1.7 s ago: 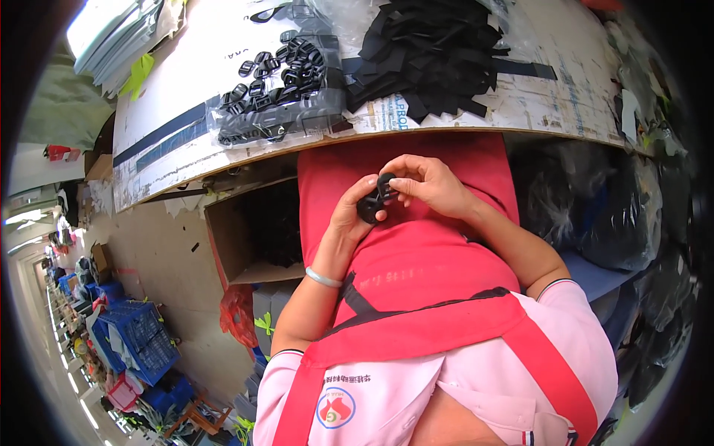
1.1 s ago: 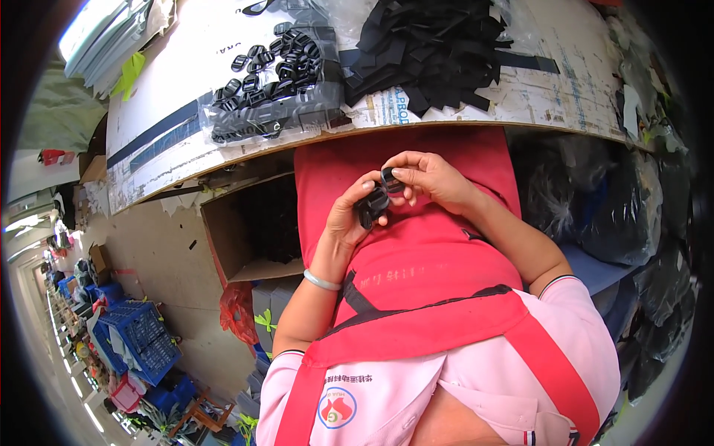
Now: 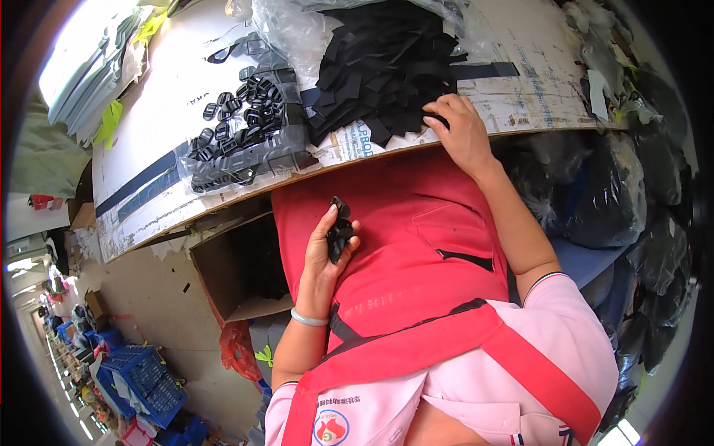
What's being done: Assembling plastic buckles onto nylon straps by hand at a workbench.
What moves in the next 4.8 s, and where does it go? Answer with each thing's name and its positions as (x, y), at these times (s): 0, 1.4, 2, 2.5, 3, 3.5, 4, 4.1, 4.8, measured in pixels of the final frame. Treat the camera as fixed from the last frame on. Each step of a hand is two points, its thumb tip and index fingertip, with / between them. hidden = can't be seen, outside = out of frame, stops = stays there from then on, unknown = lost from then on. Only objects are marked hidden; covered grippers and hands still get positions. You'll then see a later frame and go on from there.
handful of black plastic buckles: (338, 237) (349, 239) (345, 245) (341, 242) (346, 241) (342, 233) (344, 253) (347, 259) (350, 261)
black plastic buckle: (340, 207) (356, 199) (358, 203) (354, 202) (348, 201) (354, 206) (359, 226) (359, 233) (361, 233)
black nylon strap: (436, 118) (377, 219) (375, 227) (355, 205) (361, 215) (367, 221) (370, 242) stops
left hand: (333, 205)/(343, 206) (356, 210)/(359, 208) (354, 216)/(354, 206) (336, 206)/(347, 202) (348, 207)/(351, 204) (353, 214)/(351, 207) (362, 238)/(360, 225) (367, 248)/(368, 236) (373, 255)/(374, 245)
right hand: (432, 122)/(431, 112) (370, 203)/(374, 207) (367, 198)/(362, 198) (361, 201)/(357, 203) (365, 203)/(369, 203) (369, 209)/(378, 212) (368, 215)/(369, 222) (371, 229)/(373, 234) (366, 224)/(369, 221)

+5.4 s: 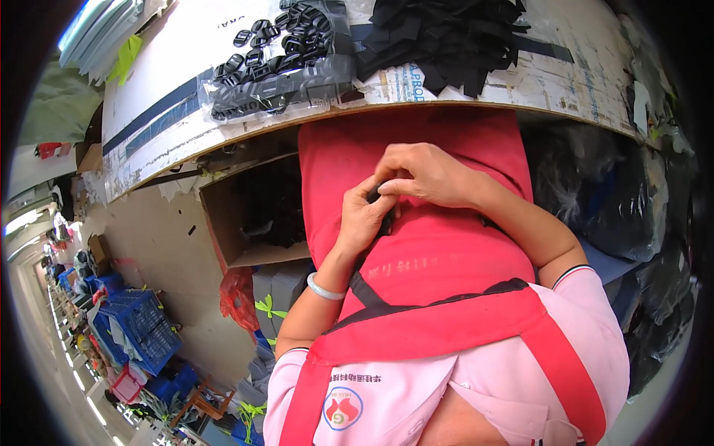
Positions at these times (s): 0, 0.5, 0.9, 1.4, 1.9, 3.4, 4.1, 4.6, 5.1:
handful of black plastic buckles: (385, 217) (376, 200) (374, 193) (375, 196) (377, 200) (358, 178) (369, 193) (371, 189) (365, 200)
black plastic buckle: hidden (387, 160) (385, 159) (386, 163) (392, 163) (377, 149) (378, 155) (382, 154) (385, 170)
black nylon strap: hidden hidden hidden hidden (382, 44) (418, 178) (420, 189) (399, 174) (395, 194)
left hand: (398, 190)/(401, 181) (380, 163)/(392, 162) (374, 158)/(384, 162) (377, 161)/(386, 166) (383, 162)/(391, 170) (374, 160)/(371, 153) (368, 155)/(382, 154) (377, 158)/(378, 150) (389, 186)/(391, 177)
right hand: (385, 183)/(380, 171) (398, 169)/(397, 169) (386, 57)/(381, 34) (404, 82)/(395, 71) (387, 38)/(380, 31) (393, 141)/(390, 153) (389, 156)/(383, 158) (398, 162)/(404, 155) (399, 165)/(395, 170)

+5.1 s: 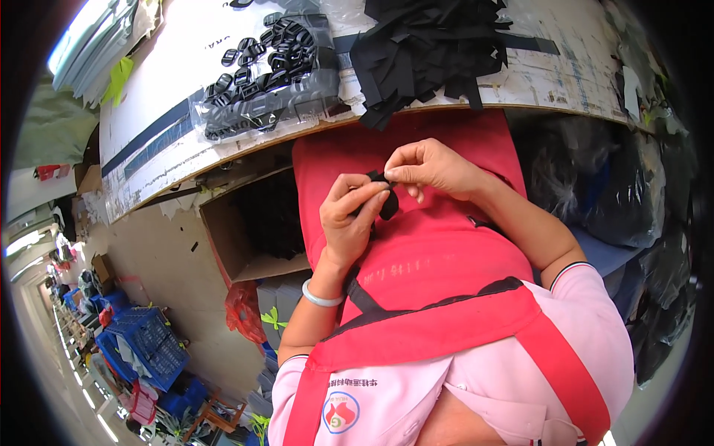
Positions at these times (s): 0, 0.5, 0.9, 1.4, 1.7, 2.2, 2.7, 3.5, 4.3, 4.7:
handful of black plastic buckles: (359, 210) (357, 214) (355, 217) (359, 230) (364, 218) (366, 211) (371, 220) (362, 215) (362, 212) (355, 206)
black plastic buckle: (377, 178) (380, 190) (383, 184) (363, 181) (297, 142) hidden hidden hidden hidden hidden
black nylon strap: (388, 202) (393, 212) (390, 208) (376, 198) (291, 168) hidden hidden hidden hidden hidden
black plastic buckle: hidden hidden hidden hidden hidden (365, 189) (380, 185) (373, 180) (375, 176) (365, 171)
black nylon strap: hidden hidden hidden hidden hidden hidden hidden hidden (377, 104) (389, 172)
left hand: (383, 194)/(384, 185) (389, 213)/(389, 202) (376, 198)/(379, 193) (375, 197)/(382, 191) (364, 181)/(380, 177) (353, 175)/(372, 168) (381, 192)/(379, 170) (361, 179)/(372, 188) (367, 176)/(372, 187) (361, 175)/(363, 179)
right hand: (390, 173)/(388, 177) (389, 188)/(387, 188) (387, 179)/(386, 185) (364, 174)/(362, 171) (315, 147)/(300, 130) (373, 198)/(380, 187) (382, 168)/(383, 191) (377, 78)/(363, 77) (366, 94)/(356, 86) (369, 152)/(367, 142)

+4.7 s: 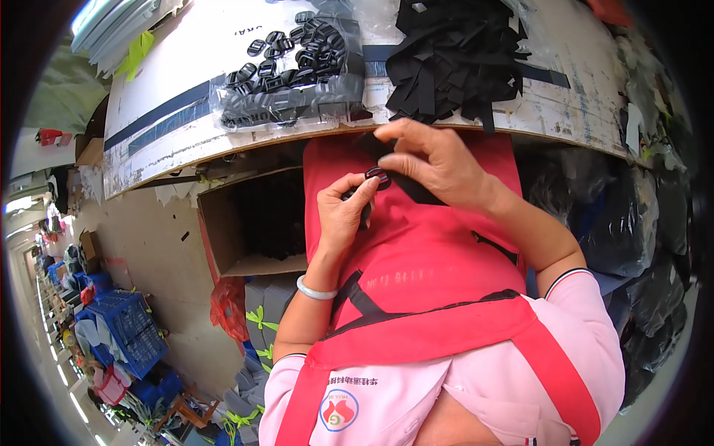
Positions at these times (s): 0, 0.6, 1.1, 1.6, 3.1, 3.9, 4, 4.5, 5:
handful of black plastic buckles: (364, 212) (359, 199) (355, 197) (368, 210) (359, 217) (349, 228) (350, 220) (366, 214) (371, 226)
black plastic buckle: (378, 178) (383, 178) (386, 175) (376, 170) (346, 161) hidden hidden hidden hidden
black nylon strap: (406, 182) (418, 202) (416, 202) (390, 187) (343, 187) hidden hidden hidden hidden
black plastic buckle: hidden hidden hidden hidden hidden (386, 183) (388, 177) (385, 184) (385, 197)
left hand: (374, 182)/(375, 187) (377, 187)/(374, 181) (380, 191)/(376, 176) (369, 171)/(373, 167) (345, 190)/(362, 185) (352, 212)/(362, 182) (355, 202)/(364, 177) (369, 184)/(386, 181) (385, 200)/(393, 192)
right hand: (390, 160)/(388, 150) (399, 175)/(400, 186) (394, 168)/(384, 169) (395, 183)/(406, 190) (367, 169)/(360, 150) (391, 171)/(387, 177) (393, 171)/(387, 177) (390, 185)/(378, 173) (399, 194)/(388, 181)

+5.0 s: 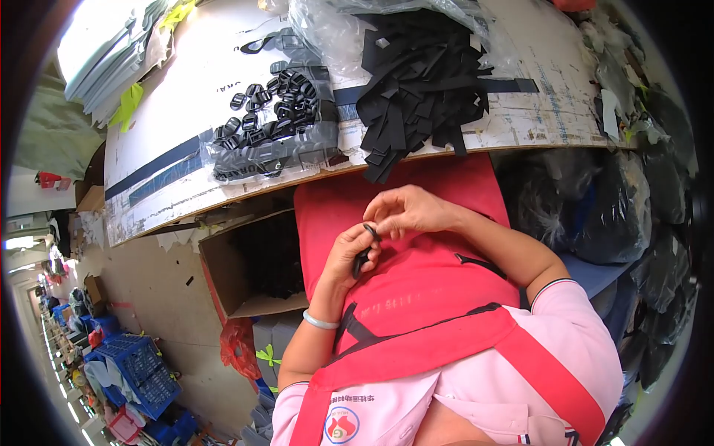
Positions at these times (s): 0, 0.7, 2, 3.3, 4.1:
handful of black plastic buckles: (360, 260) (361, 245) (350, 232) (358, 239) (349, 248)
black plastic buckle: (370, 232) (366, 215) (364, 205) (361, 206) (374, 213)
black nylon strap: hidden (381, 139) (406, 237) (378, 221) (381, 231)
left hand: (370, 234)/(378, 226) (356, 216)/(364, 224) (365, 218)/(365, 209) (358, 211)/(360, 203) (377, 239)/(377, 230)
right hand: (382, 228)/(371, 217) (388, 143)/(383, 134) (374, 206)/(376, 216) (378, 211)/(384, 213) (380, 207)/(379, 204)

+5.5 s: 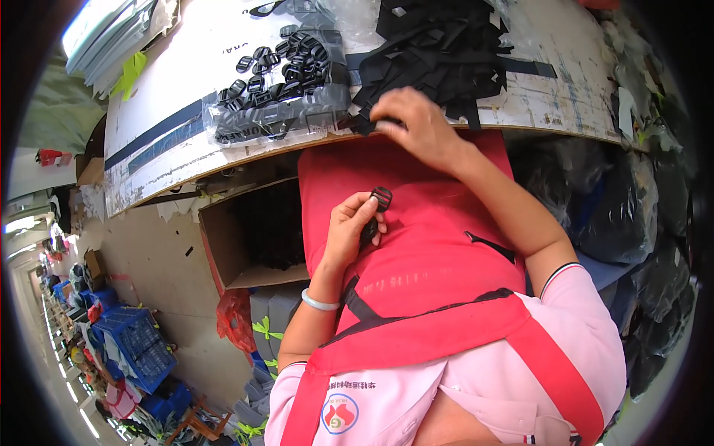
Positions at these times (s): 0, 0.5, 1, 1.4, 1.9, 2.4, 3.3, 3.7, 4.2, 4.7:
handful of black plastic buckles: (369, 229) (362, 217) (362, 217) (360, 219) (366, 217) (371, 212) (354, 202) hidden hidden hidden
black plastic buckle: (380, 198) (371, 189) (372, 189) (371, 189) (364, 177) (360, 173) (367, 170) stops
black nylon strap: hidden hidden hidden (398, 88) (373, 192) (373, 186) (409, 211) (409, 199) (402, 195) (397, 197)
left hand: (374, 202)/(382, 202) (362, 190)/(369, 196) (361, 190)/(368, 194) (360, 190)/(369, 192) (364, 187)/(372, 178) (360, 182)/(369, 180) (370, 184)/(369, 172) (365, 178)/(364, 164) stops
right hand: (383, 128)/(379, 117) (380, 105)/(380, 93) (377, 86)/(373, 74) (391, 83)/(392, 75) (380, 180)/(380, 175) (373, 185)/(372, 191) (383, 174)/(382, 186) (390, 162)/(385, 169) (392, 157)/(389, 168) (386, 162)/(388, 173)

